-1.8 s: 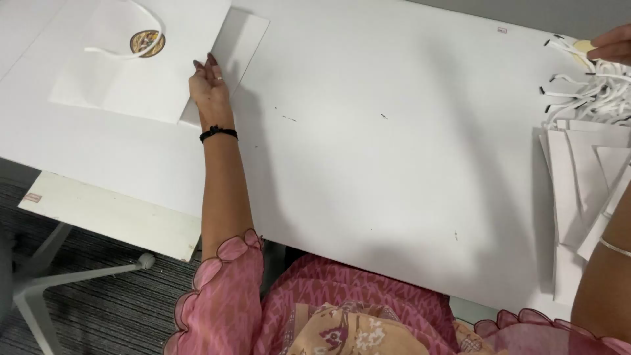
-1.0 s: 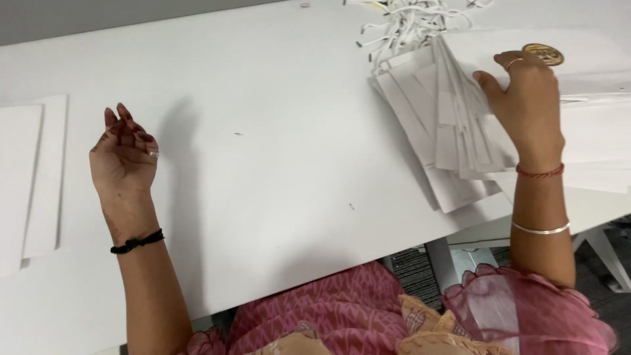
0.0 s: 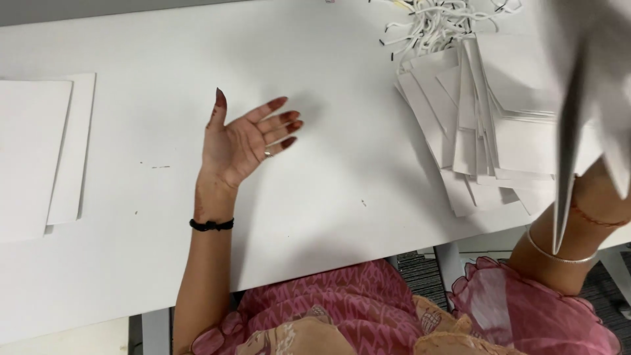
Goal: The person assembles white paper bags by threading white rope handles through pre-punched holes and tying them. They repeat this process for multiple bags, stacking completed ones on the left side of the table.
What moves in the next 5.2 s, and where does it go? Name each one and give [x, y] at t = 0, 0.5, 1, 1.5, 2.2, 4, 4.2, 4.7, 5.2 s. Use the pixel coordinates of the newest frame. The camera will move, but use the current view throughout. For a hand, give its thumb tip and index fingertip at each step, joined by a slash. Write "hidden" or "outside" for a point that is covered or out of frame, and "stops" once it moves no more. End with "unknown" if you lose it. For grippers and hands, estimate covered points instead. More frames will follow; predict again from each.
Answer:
white paper bag with round logo: [429, 109] [293, 137] [300, 144] [309, 152] [294, 165] [295, 172] [297, 173] [299, 170] [297, 152]
white rope handle with black tips: hidden hidden hidden hidden hidden hidden hidden [259, 181] [281, 191]
left hand: [222, 93]/[277, 99] [183, 124]/[181, 92] [201, 158]/[163, 128] [272, 145]/[250, 109] [243, 144]/[238, 139] [245, 150]/[243, 140] [244, 149]/[244, 140] [241, 142]/[248, 133] [239, 129]/[251, 117]

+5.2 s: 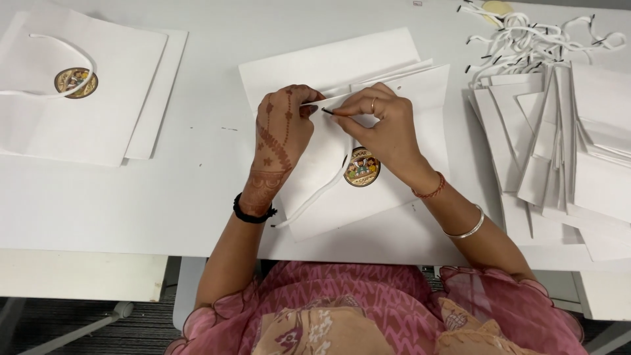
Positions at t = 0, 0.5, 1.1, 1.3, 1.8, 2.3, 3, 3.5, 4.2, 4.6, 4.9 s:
white paper bag with round logo: [355, 143] [357, 147] [367, 159] [371, 154] [372, 156] [377, 160] [392, 153] [351, 157] [341, 165] stops
white rope handle with black tips: [332, 179] [337, 187] [339, 188] [335, 193] [331, 212] [330, 217] [328, 203] [376, 185] [360, 147] [331, 150] [354, 141]
left hand: [302, 109]/[316, 99] [310, 112]/[322, 102] [322, 144]/[340, 123] [337, 151]/[341, 141] [339, 169]/[347, 165] [342, 172]/[351, 169] [321, 145]/[330, 135] [298, 117]/[312, 106] [331, 107]/[313, 106] [344, 111]/[340, 103] [344, 111]/[344, 102]
right hand: [338, 120]/[337, 113] [338, 120]/[337, 114] [347, 136]/[342, 118] [352, 147]/[347, 127] [351, 141]/[352, 140] [359, 150]/[359, 147] [327, 184]/[342, 190] [414, 246]/[435, 243] [427, 165]/[427, 158] [345, 164]/[349, 160] [369, 118]/[373, 114]

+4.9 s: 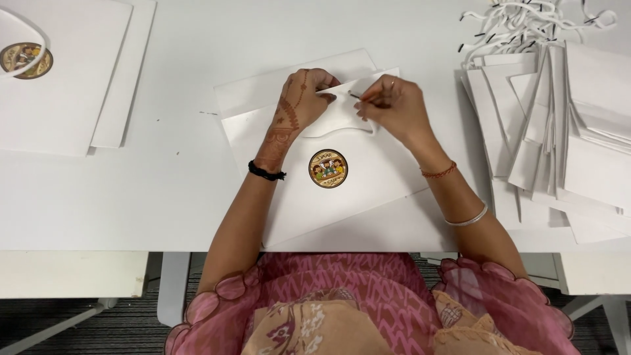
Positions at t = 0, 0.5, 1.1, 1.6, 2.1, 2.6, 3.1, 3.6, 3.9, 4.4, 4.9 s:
white paper bag with round logo: [328, 153] [330, 159] [337, 154] [336, 154] [342, 160] [337, 158] [339, 158] [337, 156] [339, 159] [336, 155] [335, 155]
white rope handle with black tips: [345, 129] [347, 133] [357, 134] [357, 135] [350, 137] [382, 141] [387, 149] [382, 147] [387, 152] [381, 140] [360, 151]
left hand: [334, 97]/[335, 88] [343, 98]/[340, 94] [351, 91]/[350, 85] [354, 95]/[352, 89] [370, 105]/[356, 97] [372, 128]/[375, 117] [373, 140]/[377, 131] [365, 135]/[373, 124] [372, 141]/[376, 135] [364, 133]/[375, 123] [350, 128]/[360, 111]
right hand: [361, 105]/[365, 101] [364, 97]/[364, 92] [368, 92]/[369, 92] [367, 94]/[369, 96] [363, 97]/[369, 74] [389, 116]/[383, 104] [388, 121]/[393, 119] [384, 113]/[390, 116] [390, 124]/[395, 124] [402, 108]/[404, 107] [408, 105]/[413, 124]

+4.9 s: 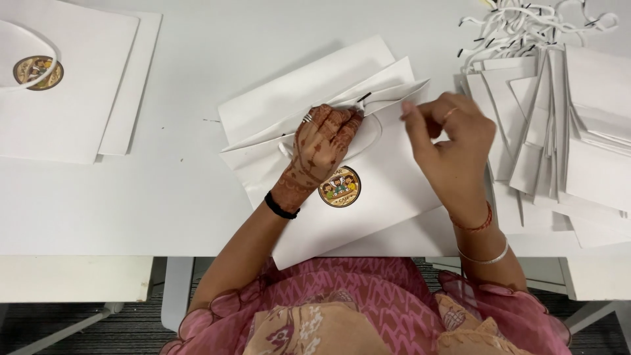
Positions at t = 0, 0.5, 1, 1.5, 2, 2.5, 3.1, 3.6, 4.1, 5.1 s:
white paper bag with round logo: [335, 156] [335, 158] [335, 145] [451, 150] [450, 94] [441, 89] [435, 94] [435, 79] [433, 91] [404, 97]
white rope handle with black tips: [360, 151] [333, 173] [322, 165] [347, 145] hidden hidden [355, 23] [372, 21] hidden hidden
left hand: [350, 128]/[359, 111] [342, 100]/[340, 95] [338, 80]/[334, 72] [391, 125]/[396, 109] [389, 118]/[389, 50] [374, 126]/[344, 92] [346, 93]/[343, 79] [351, 103]/[379, 76] [338, 106]/[337, 70] [304, 87]/[313, 51]
right hand: [406, 105]/[412, 123] [338, 180]/[347, 182] [429, 89]/[425, 86] [509, 40]/outside [510, 58]/[513, 74] [504, 56]/[509, 73] [483, 84]/[493, 95] [466, 69]/[477, 89] [454, 80]/[468, 102] [476, 28]/[475, 21]

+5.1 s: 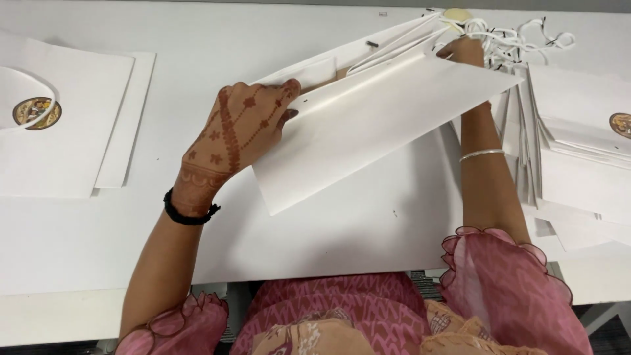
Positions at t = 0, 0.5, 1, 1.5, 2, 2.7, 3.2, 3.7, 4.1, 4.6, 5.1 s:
white paper bag with round logo: [375, 113] [377, 138] [367, 164] [366, 163] [366, 163] [361, 158] [359, 159] [357, 158] [340, 150] [338, 149] [343, 144]
white rope handle with black tips: hidden [463, 48] [481, 75] [336, 179] [348, 190] [347, 187] [345, 189] [345, 187] [334, 186] [332, 187] [344, 177]
left hand: [286, 109]/[291, 77] [299, 131]/[307, 111] [305, 135]/[312, 123] [316, 146]/[313, 138] [317, 143]/[313, 129] [316, 142]/[312, 128] [316, 142]/[312, 131] [316, 141]/[315, 130] [310, 153]/[317, 146] [302, 155]/[309, 148] [304, 154]/[307, 135]
right hand: [443, 53]/[441, 46] [479, 23]/[474, 24] [455, 3]/outside [351, 145]/[349, 140] [336, 143]/[336, 137] [330, 138]/[330, 135] [328, 136]/[330, 134] [324, 138]/[329, 135] [328, 145]/[324, 137] [326, 147]/[325, 143] [318, 164]/[321, 155]

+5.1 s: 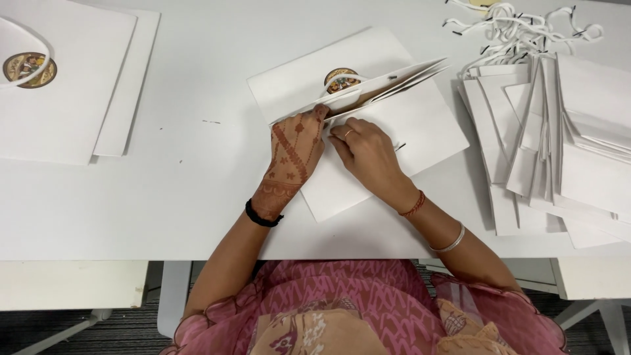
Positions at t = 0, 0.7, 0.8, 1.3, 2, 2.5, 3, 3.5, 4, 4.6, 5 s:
white paper bag with round logo: [359, 123] [361, 116] [363, 115] [355, 131] [352, 133] [347, 120] [342, 121] [352, 135] [362, 142] [357, 127] [333, 108]
white rope handle with black tips: [342, 76] [338, 66] [336, 65] [333, 78] [335, 82] [345, 75] hidden hidden hidden [324, 67] [316, 48]
white rope handle with black tips: [360, 158] [409, 126] [421, 120] [470, 101] [341, 146] [341, 146] [341, 146] [303, 140] [352, 156] [373, 153] [368, 160]
left hand: [317, 131]/[322, 111] [308, 116]/[319, 101] [304, 116]/[315, 100] [305, 120]/[319, 107] [312, 127]/[324, 117] [344, 136]/[358, 110] [372, 94]/[376, 93] [370, 92]/[372, 91] [369, 83]/[354, 88] [360, 107]/[368, 98] [349, 123]/[366, 103]
right hand: [332, 142]/[336, 133] [481, 145]/[468, 142] [504, 134]/[495, 125] [614, 94]/[622, 91] [410, 88]/[411, 81] [399, 89]/[398, 94] [363, 119]/[363, 116] [315, 147]/[308, 143] [396, 91]/[398, 86] [387, 97]/[398, 79] [385, 110]/[383, 94]

